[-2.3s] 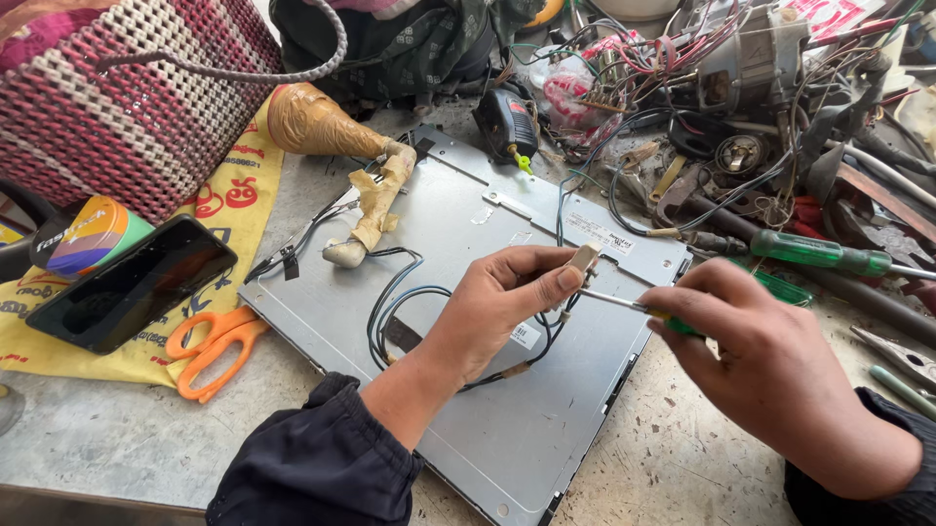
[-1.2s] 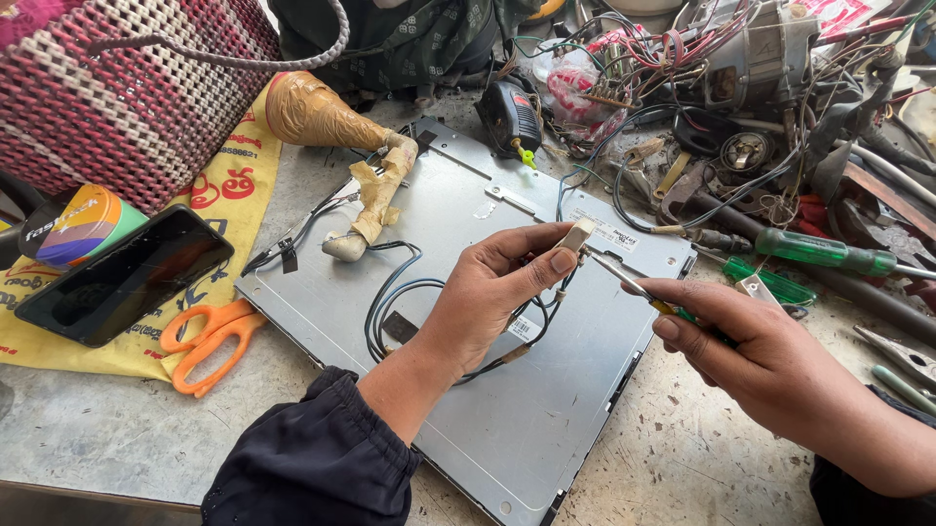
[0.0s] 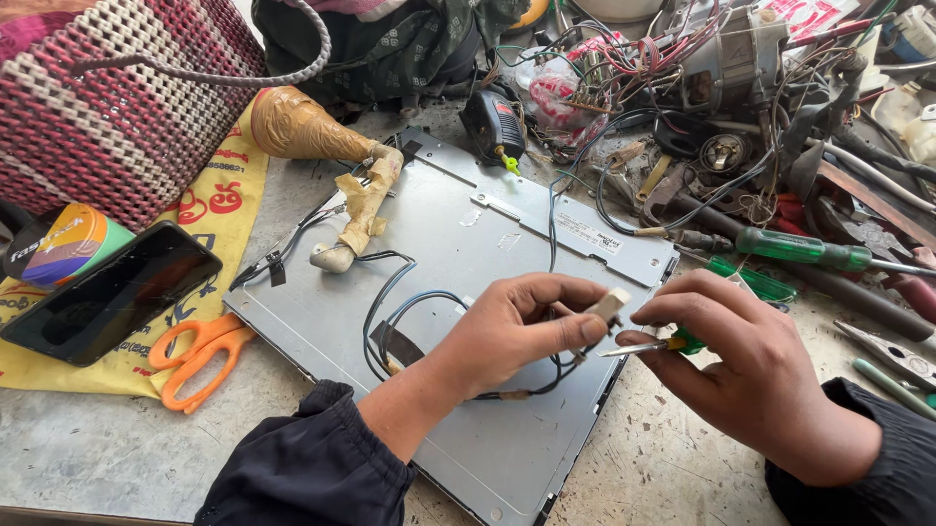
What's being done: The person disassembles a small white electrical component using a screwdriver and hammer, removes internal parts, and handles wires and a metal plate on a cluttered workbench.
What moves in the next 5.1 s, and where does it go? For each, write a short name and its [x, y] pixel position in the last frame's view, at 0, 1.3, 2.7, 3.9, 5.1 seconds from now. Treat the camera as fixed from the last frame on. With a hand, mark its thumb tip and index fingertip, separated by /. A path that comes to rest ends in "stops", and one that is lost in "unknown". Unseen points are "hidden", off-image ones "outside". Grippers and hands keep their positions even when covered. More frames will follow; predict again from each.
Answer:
small white electrical switch: [604, 308] [610, 309] [609, 292] [593, 277] [613, 303]
left hand: [596, 327]/[612, 299] [604, 330]/[611, 303] [607, 314]/[611, 284] [590, 288]/[596, 265] [601, 319]/[621, 291]
right hand: [641, 353]/[645, 317] [636, 341]/[643, 306] [631, 340]/[633, 320] [638, 359]/[634, 329] [625, 369]/[635, 337]

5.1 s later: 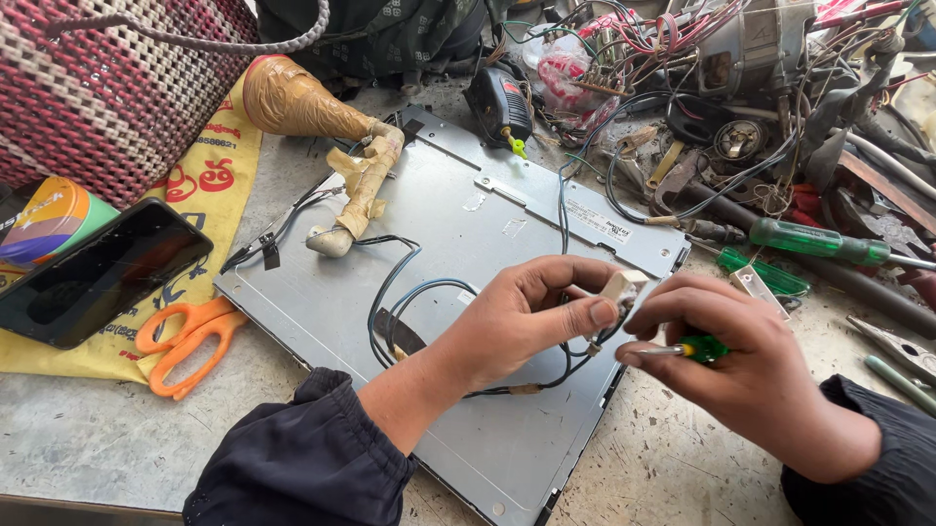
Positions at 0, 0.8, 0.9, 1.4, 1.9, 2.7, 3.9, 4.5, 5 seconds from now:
small green screwdriver with yellow collar: [687, 349] [670, 323] [672, 324] [692, 322] [695, 345] [679, 382] [697, 323] [690, 341] [675, 365]
left hand: [606, 310]/[626, 282] [619, 313]/[624, 274] [619, 308]/[628, 275] [612, 324]/[618, 289] [620, 329]/[618, 294] [616, 324]/[623, 300] [605, 323]/[632, 289] [588, 304]/[606, 272] [603, 318]/[620, 284]
right hand: [627, 361]/[639, 328] [632, 332]/[625, 322] [632, 329]/[621, 313] [639, 322]/[643, 294] [643, 329]/[652, 309] [647, 349]/[639, 321] [645, 327]/[655, 324] [636, 330]/[638, 293] [638, 342]/[643, 309]

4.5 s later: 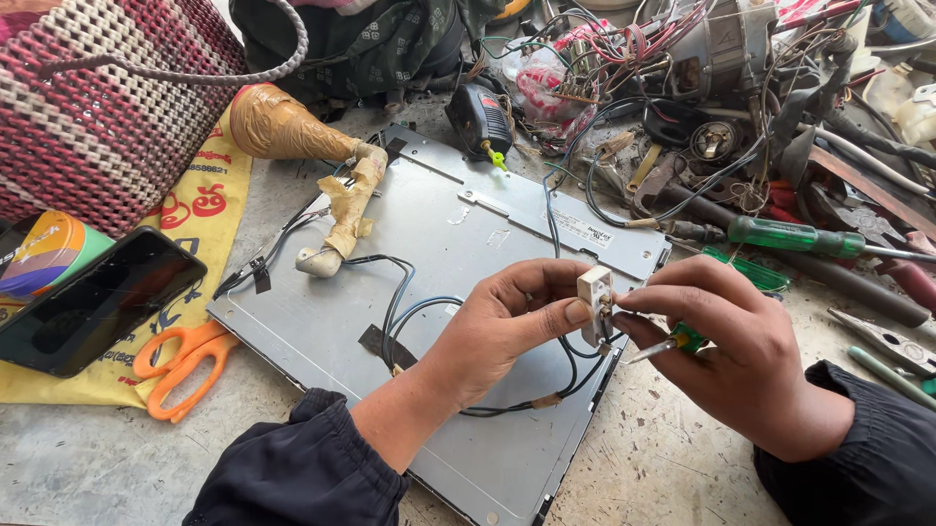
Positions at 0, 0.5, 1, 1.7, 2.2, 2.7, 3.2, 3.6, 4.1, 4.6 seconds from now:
small white electrical switch: [595, 300] [606, 310] [605, 321] [599, 319] [537, 260] [537, 255] [564, 278] [575, 288] [589, 299] [590, 296]
small green screwdriver with yellow collar: [679, 340] [665, 365] [671, 366] [669, 361] [634, 318] [619, 309] [734, 225] [652, 332] [645, 341] [652, 365]
looped blue and black wires: [424, 316] [426, 319] [428, 320] [426, 318] [403, 311] [401, 305] [417, 313] [415, 311] [418, 313] [437, 313]
left hand: [576, 309]/[594, 276] [592, 322]/[609, 288] [592, 316]/[617, 309] [585, 317]/[607, 302] [519, 254]/[548, 231] [523, 268]/[537, 236] [554, 293]/[568, 262] [569, 311]/[574, 273] [588, 320]/[586, 287] [585, 307]/[593, 284]
right hand: [625, 332]/[625, 296] [629, 343]/[630, 311] [638, 348]/[633, 314] [625, 347]/[624, 317] [625, 346]/[611, 295] [618, 345]/[590, 273] [711, 250]/[697, 180] [600, 349]/[610, 316] [592, 349]/[597, 339] [617, 367]/[620, 333]

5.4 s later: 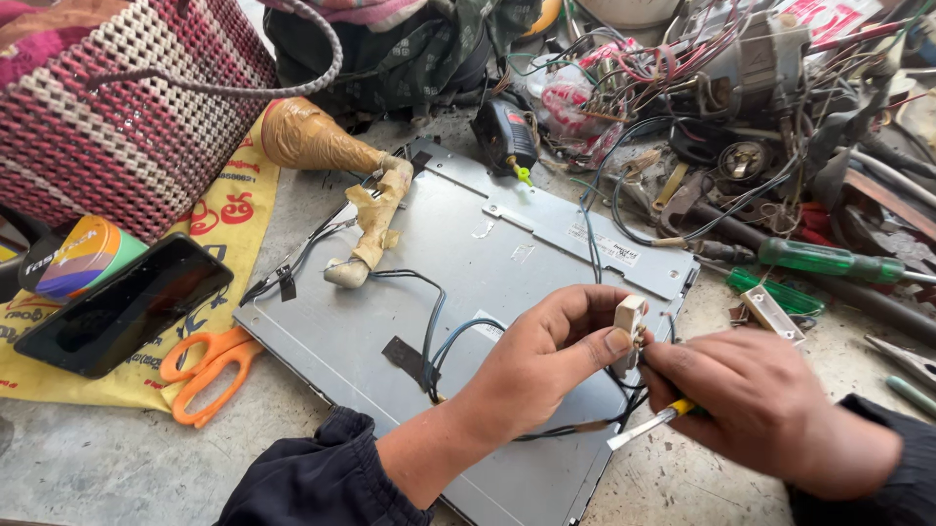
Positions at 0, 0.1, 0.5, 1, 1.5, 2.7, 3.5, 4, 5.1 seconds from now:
small white electrical switch: [629, 323] [629, 317] [633, 321] [624, 328] [630, 345] [611, 336] [615, 317] [394, 180] [632, 343]
small green screwdriver with yellow collar: [680, 406] [684, 396] [697, 382] [729, 351] [722, 357] [665, 368] [682, 379] [679, 490] [714, 371]
looped blue and black wires: [465, 333] [465, 334] [465, 327] [469, 329] [471, 327] [460, 316] [459, 320] [508, 340] [508, 340]
left hand: [619, 331]/[634, 302] [626, 333]/[635, 298] [623, 336]/[639, 293] [608, 337]/[627, 299] [614, 352]/[633, 317] [616, 358]/[625, 298] [621, 332]/[633, 292] [483, 213]/[487, 167] [619, 366]/[635, 316]
right hand: [658, 403]/[650, 353] [672, 402]/[654, 347] [657, 385]/[645, 352] [666, 350]/[661, 318] [660, 358]/[658, 333] [626, 375]/[630, 343] [656, 392]/[655, 363] [642, 466]/[618, 449] [646, 393]/[653, 329]

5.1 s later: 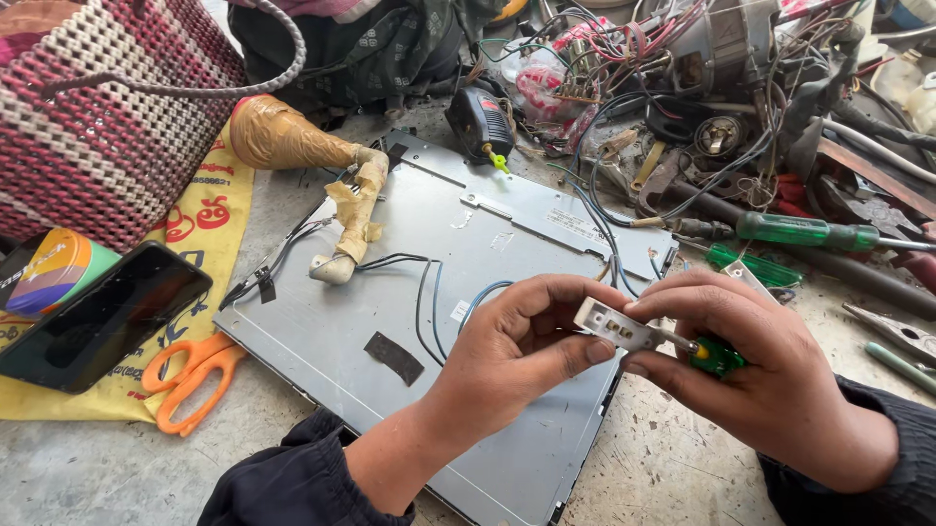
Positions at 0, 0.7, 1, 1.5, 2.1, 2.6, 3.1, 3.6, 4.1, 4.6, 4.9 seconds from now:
small white electrical switch: [617, 326] [621, 327] [615, 329] [550, 287] [522, 287] [512, 293] [525, 349] [475, 341] [493, 330] [510, 319] [477, 294]
small green screwdriver with yellow collar: [699, 349] [699, 356] [688, 358] [659, 329] [612, 363] [603, 365] [587, 353] [570, 363] [594, 330] [610, 345] [582, 321]
looped blue and black wires: [480, 298] [385, 282] [409, 272] stops
left hand: [604, 350]/[618, 299] [534, 331]/[525, 280] [589, 358]/[590, 282] [531, 286]/[564, 238] [505, 280]/[549, 232] [504, 306]/[539, 271] [575, 356]/[571, 345] [525, 344]/[529, 336] [517, 288]/[547, 274] [560, 320]/[565, 316] [506, 275]/[522, 278]
right hand: [634, 374]/[637, 311] [634, 364]/[642, 308] [627, 365]/[634, 309] [655, 365]/[635, 320] [627, 399]/[596, 345] [618, 377]/[580, 360] [601, 363]/[584, 392] [580, 370]/[552, 387] [609, 355]/[604, 340] [607, 366]/[588, 358] [602, 365]/[578, 315]

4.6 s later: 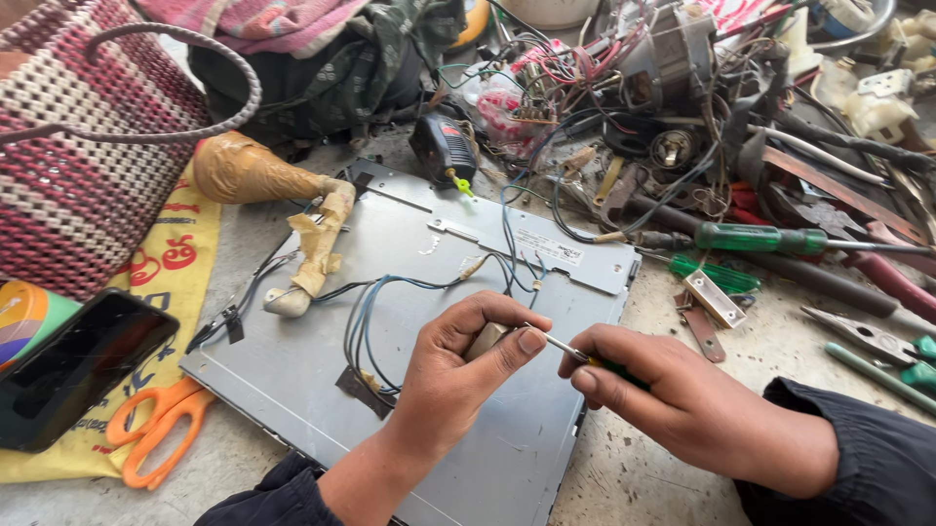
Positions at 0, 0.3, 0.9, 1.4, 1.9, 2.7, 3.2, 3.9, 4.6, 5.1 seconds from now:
small white electrical switch: [486, 340] [451, 318] [467, 293] [514, 279] [511, 287] [509, 295] [506, 298] [507, 285] [558, 328] [596, 327]
small green screwdriver with yellow collar: [588, 358] [558, 336] [584, 324] [621, 328] [617, 338] [612, 336] [603, 334] [612, 343] [674, 336] [677, 335]
left hand: [535, 338]/[540, 333] [479, 297]/[495, 298] [451, 273]/[472, 237] [488, 261]/[536, 251] [490, 273]/[536, 259] [485, 271]/[540, 272] [483, 269]/[541, 266] [492, 272]/[526, 250] [561, 349]/[584, 283] [580, 362]/[595, 295]
right hand: [585, 381]/[567, 373] [580, 380]/[555, 330] [617, 348]/[580, 314] [646, 350]/[616, 311] [643, 365]/[609, 323] [630, 373]/[614, 337] [623, 367]/[604, 326] [621, 380]/[619, 340] [642, 347]/[657, 307] [637, 338]/[618, 302]

